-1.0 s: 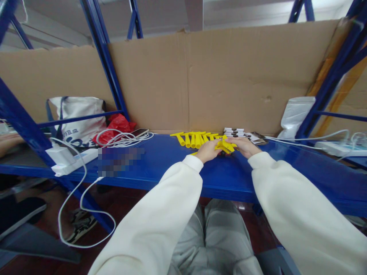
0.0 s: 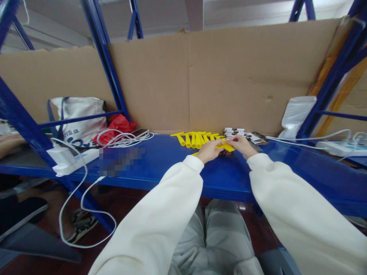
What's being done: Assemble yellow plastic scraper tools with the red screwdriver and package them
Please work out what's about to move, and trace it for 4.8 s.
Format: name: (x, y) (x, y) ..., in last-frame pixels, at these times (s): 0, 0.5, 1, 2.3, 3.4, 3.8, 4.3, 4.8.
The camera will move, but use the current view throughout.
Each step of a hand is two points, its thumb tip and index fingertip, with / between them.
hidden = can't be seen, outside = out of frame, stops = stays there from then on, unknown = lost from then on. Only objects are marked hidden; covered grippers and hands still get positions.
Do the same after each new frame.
left hand: (221, 149)/(224, 145) (219, 147)/(221, 146) (219, 147)/(221, 145) (221, 148)/(226, 144) (222, 151)/(225, 149) (225, 152)/(229, 150) (225, 151)/(229, 150) (222, 148)/(226, 142)
right hand: (220, 140)/(230, 141) (245, 143)/(243, 142) (249, 149)/(240, 147) (239, 150)/(240, 150) unknown

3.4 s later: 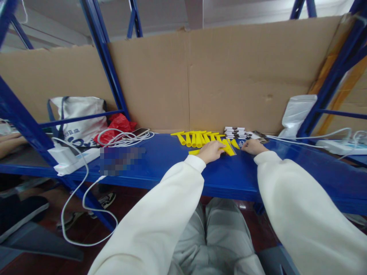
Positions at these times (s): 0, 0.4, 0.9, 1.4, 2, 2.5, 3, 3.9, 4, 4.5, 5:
yellow plastic scraper: (213, 149) (215, 151) (215, 151) (213, 148) (211, 148) (210, 149) (211, 149) (205, 144) (206, 147) (208, 155) (210, 156)
left hand: (223, 150)/(225, 148) (226, 151)/(230, 149) (225, 150)/(230, 149) (222, 147)/(226, 141) (218, 144)/(221, 137) (219, 146)/(223, 139) (219, 146)/(224, 139) (211, 132)/(211, 133) (212, 137)/(212, 136) (218, 144)/(218, 142) (221, 146)/(221, 145)

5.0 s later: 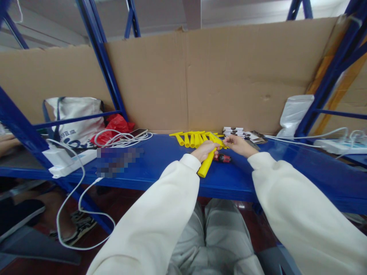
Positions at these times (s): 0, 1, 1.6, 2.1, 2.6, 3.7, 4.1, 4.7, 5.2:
red and black screwdriver: (219, 157) (219, 157) (219, 157) (219, 157) (218, 156) (244, 132) (244, 132) (242, 131) (241, 128)
left hand: (219, 146)/(220, 145) (220, 146)/(219, 145) (220, 145)/(220, 144) (216, 143)/(215, 141) (213, 140)/(211, 139) (214, 142)/(211, 140) (214, 143)/(212, 142) (213, 144)/(211, 142) (211, 145)/(210, 142)
right hand: (223, 143)/(224, 143) (220, 143)/(225, 141) (221, 141)/(221, 139) (222, 140)/(227, 145) (222, 160)/(226, 158) (262, 115)/(261, 126) (262, 116)/(261, 126) (255, 118)/(257, 123) (252, 116)/(256, 124)

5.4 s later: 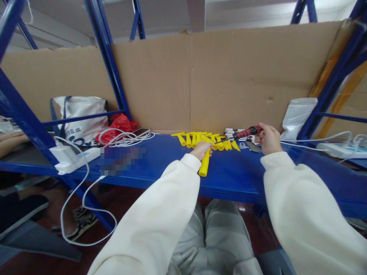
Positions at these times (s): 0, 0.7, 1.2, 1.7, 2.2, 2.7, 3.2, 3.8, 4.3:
right hand: (256, 119)/(263, 129) (257, 119)/(263, 130) (256, 118)/(260, 128) (257, 116)/(259, 127) (257, 118)/(258, 128) (257, 118)/(261, 130) (253, 119)/(258, 128) (252, 120)/(256, 126) (253, 121)/(258, 130)

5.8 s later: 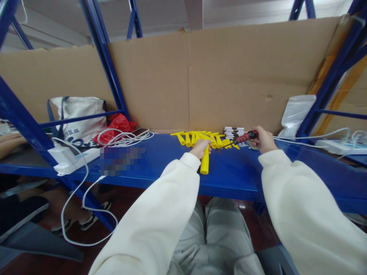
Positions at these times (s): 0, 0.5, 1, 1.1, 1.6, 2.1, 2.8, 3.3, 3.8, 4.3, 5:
yellow plastic scraper: (205, 155) (209, 150) (209, 153) (210, 152) (211, 153) (211, 154) (213, 153) (215, 150) stops
red and black screwdriver: (241, 139) (224, 151) stops
left hand: (213, 141)/(210, 140) (213, 142)/(212, 131) (217, 147)/(219, 138) (218, 148)/(221, 139) (216, 152)/(226, 144) (216, 152)/(226, 145) (216, 152)/(225, 144) (218, 151)/(228, 145) (218, 150)/(228, 144) (218, 149)/(228, 142) (217, 148)/(228, 139)
right hand: (249, 126)/(257, 131) (226, 150)/(238, 153) (247, 146)/(242, 144) (248, 149)/(241, 146) (247, 148)/(238, 146) (241, 145)/(238, 147) (232, 140)/(232, 142) (226, 143)/(227, 145) (224, 144)/(227, 141) (228, 141)/(228, 141) (232, 135)/(231, 139)

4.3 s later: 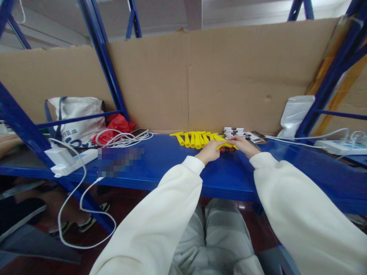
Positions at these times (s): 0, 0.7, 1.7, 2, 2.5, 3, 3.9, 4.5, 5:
left hand: (217, 149)/(227, 143) (215, 149)/(227, 140) (221, 148)/(220, 133) (221, 149)/(220, 134) (221, 148)/(220, 134) (222, 149)/(220, 135) (226, 150)/(224, 137) (227, 152)/(227, 139) (226, 152)/(226, 139)
right hand: (227, 141)/(227, 142) (231, 136)/(230, 140) (251, 149)/(246, 148) (250, 149)/(246, 148) (250, 148)/(247, 149) (249, 149)/(248, 146) (228, 138)/(233, 140) (223, 139)/(228, 140) (223, 139)/(228, 141)

